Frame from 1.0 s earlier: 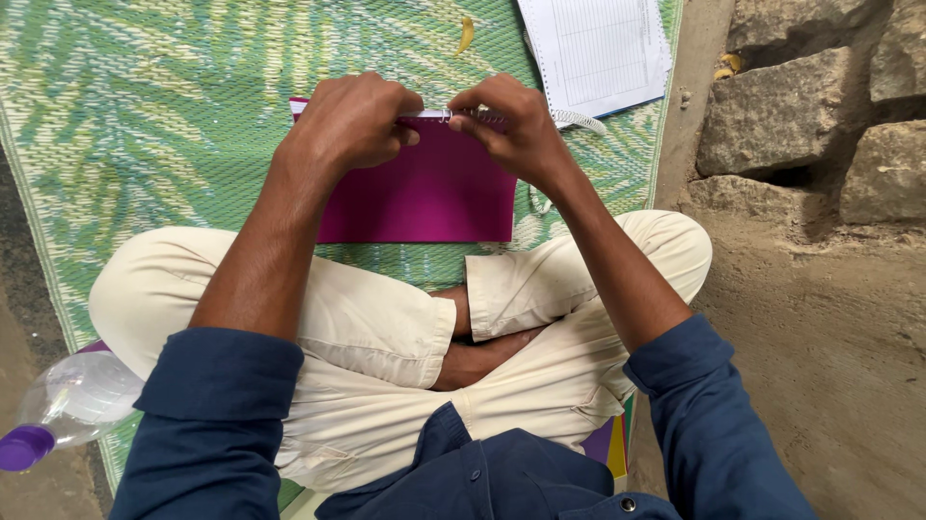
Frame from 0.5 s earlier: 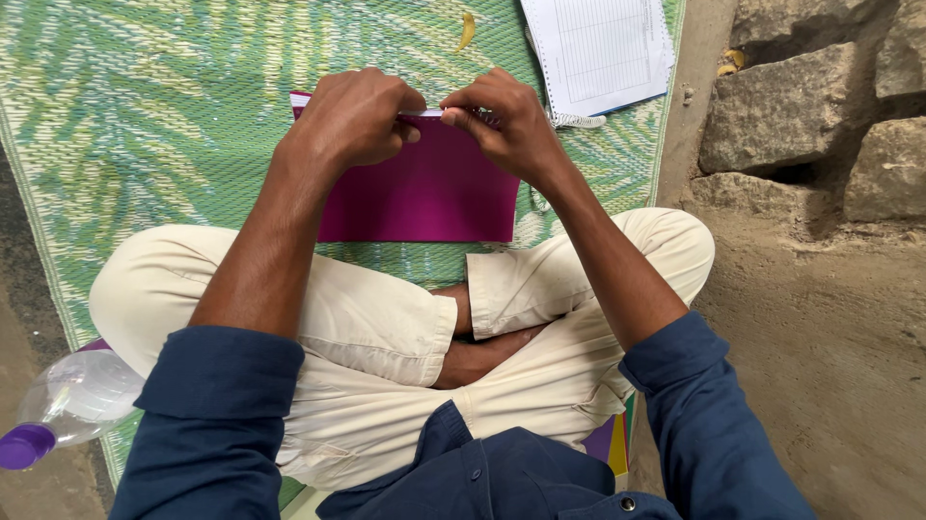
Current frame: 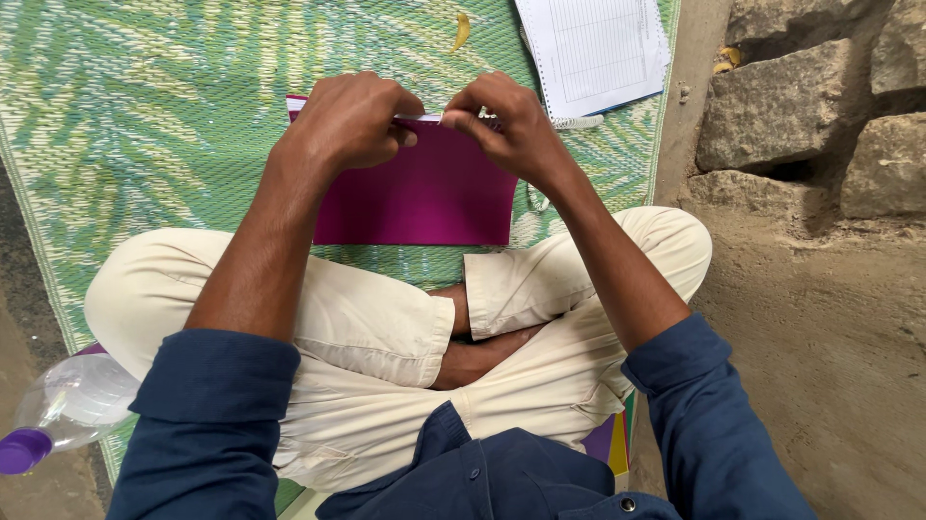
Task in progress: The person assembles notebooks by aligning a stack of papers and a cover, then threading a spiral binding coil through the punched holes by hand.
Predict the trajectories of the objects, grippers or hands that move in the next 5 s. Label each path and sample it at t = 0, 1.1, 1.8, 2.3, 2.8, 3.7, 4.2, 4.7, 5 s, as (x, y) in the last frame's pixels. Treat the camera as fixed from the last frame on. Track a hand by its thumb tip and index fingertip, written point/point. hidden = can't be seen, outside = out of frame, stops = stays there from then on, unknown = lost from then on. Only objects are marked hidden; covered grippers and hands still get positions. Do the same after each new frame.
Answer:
left hand: (405, 137)/(411, 129) (408, 143)/(418, 132) (404, 144)/(421, 131) (410, 148)/(421, 129) (411, 150)/(427, 125) (412, 148)/(428, 131) (409, 150)/(410, 143) stops
right hand: (443, 121)/(454, 113) (443, 125)/(447, 118) (437, 142)/(446, 110) (437, 140)/(444, 117) (437, 133)/(446, 121) (449, 136)/(450, 118) (467, 139)/(474, 125) (449, 147)/(459, 128) (436, 145)/(443, 130)

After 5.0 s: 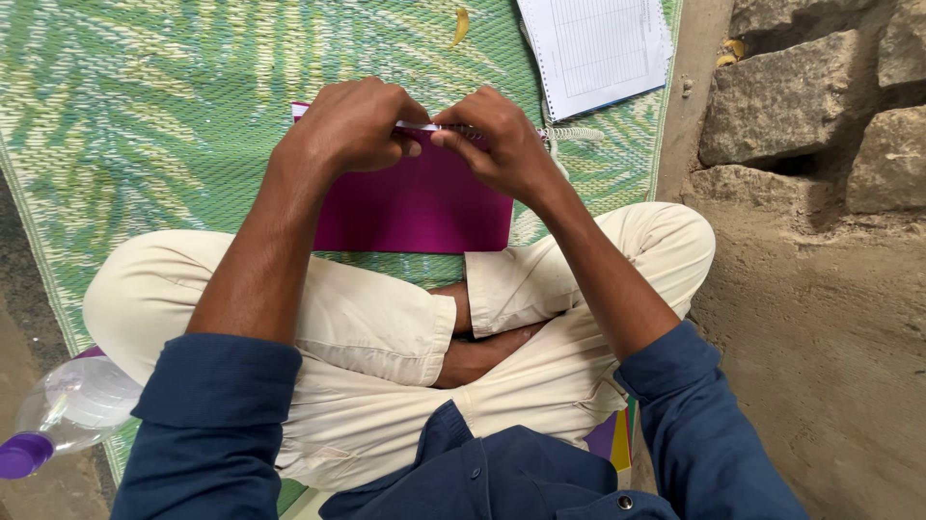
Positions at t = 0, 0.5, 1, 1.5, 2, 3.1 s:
white spiral binding coil: (515, 133) (512, 134) (508, 134) (504, 134) (497, 129) (491, 128)
left hand: (409, 152)/(419, 137) (408, 150)/(409, 141) (410, 154)/(409, 143) (408, 157)/(409, 144) (407, 151)/(398, 143) (404, 152)/(400, 139)
right hand: (433, 142)/(440, 127) (441, 136)/(445, 126) (431, 142)/(440, 128) (430, 143)/(436, 129) (499, 136)/(498, 127) (521, 136)/(530, 118)

